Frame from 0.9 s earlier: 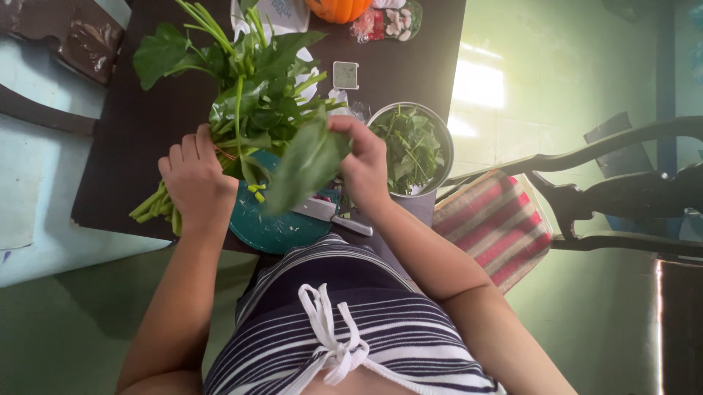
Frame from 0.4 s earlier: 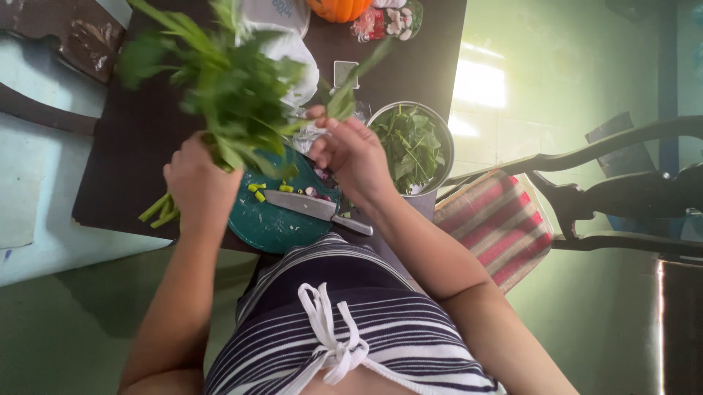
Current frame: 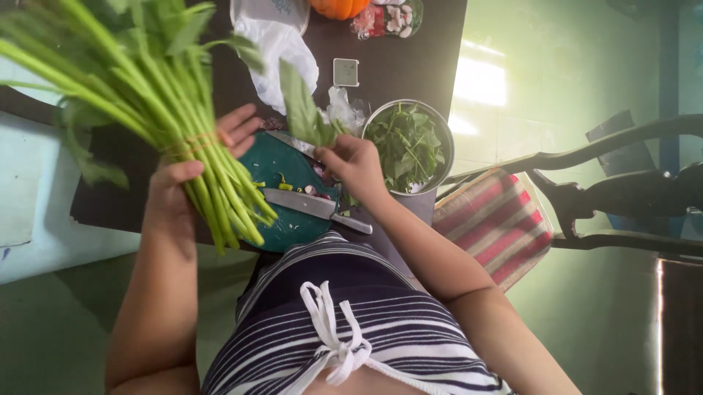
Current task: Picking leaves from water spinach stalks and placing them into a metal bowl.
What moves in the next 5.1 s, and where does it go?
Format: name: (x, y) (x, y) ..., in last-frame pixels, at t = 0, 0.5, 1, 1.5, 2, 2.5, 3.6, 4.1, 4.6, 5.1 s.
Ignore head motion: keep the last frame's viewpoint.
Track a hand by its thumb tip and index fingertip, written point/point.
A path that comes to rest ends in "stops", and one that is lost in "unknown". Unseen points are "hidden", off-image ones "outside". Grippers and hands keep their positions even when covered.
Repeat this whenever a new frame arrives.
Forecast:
rubber-banded bunch of water spinach: (159, 110) (201, 104) (206, 105) (163, 99) (182, 107) (181, 108) (204, 96) (243, 106) (235, 105) (256, 112)
plucked water spinach leaf: (303, 110) (302, 143) (313, 145) (337, 163) hidden hidden (413, 147) hidden hidden hidden
left hand: (213, 165)/(233, 131) (249, 158)/(255, 120) (252, 155)/(261, 124) (193, 141)/(214, 106) (220, 156)/(237, 119) (226, 168)/(235, 121) (248, 149)/(239, 137) (266, 160)/(246, 139) (271, 164)/(255, 142) (275, 163)/(261, 145)
right hand: (321, 151)/(320, 156) (305, 164)/(307, 140) (310, 156)/(306, 149) (331, 165)/(332, 152) (302, 159)/(301, 146) (332, 172)/(327, 163) (412, 152)/(418, 145) (311, 140)/(311, 126) (307, 140)/(308, 135) (313, 142)/(316, 137)

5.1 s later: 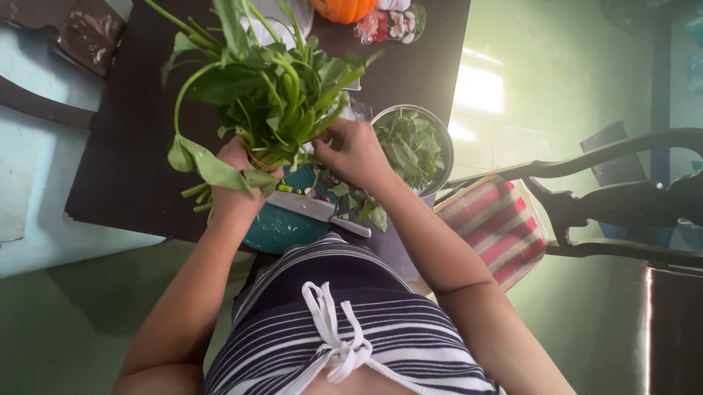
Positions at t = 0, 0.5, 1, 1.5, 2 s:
rubber-banded bunch of water spinach: (264, 110) (271, 115) (271, 110) (266, 109) (246, 110)
left hand: (280, 161)/(267, 142) (287, 170)/(278, 150) (291, 170)/(277, 145) (276, 165)/(261, 147) (249, 154)/(226, 134)
right hand: (319, 142)/(321, 137) (308, 160)/(301, 152) (302, 148)/(310, 151) (376, 105)/(359, 102) (396, 158)/(411, 139)

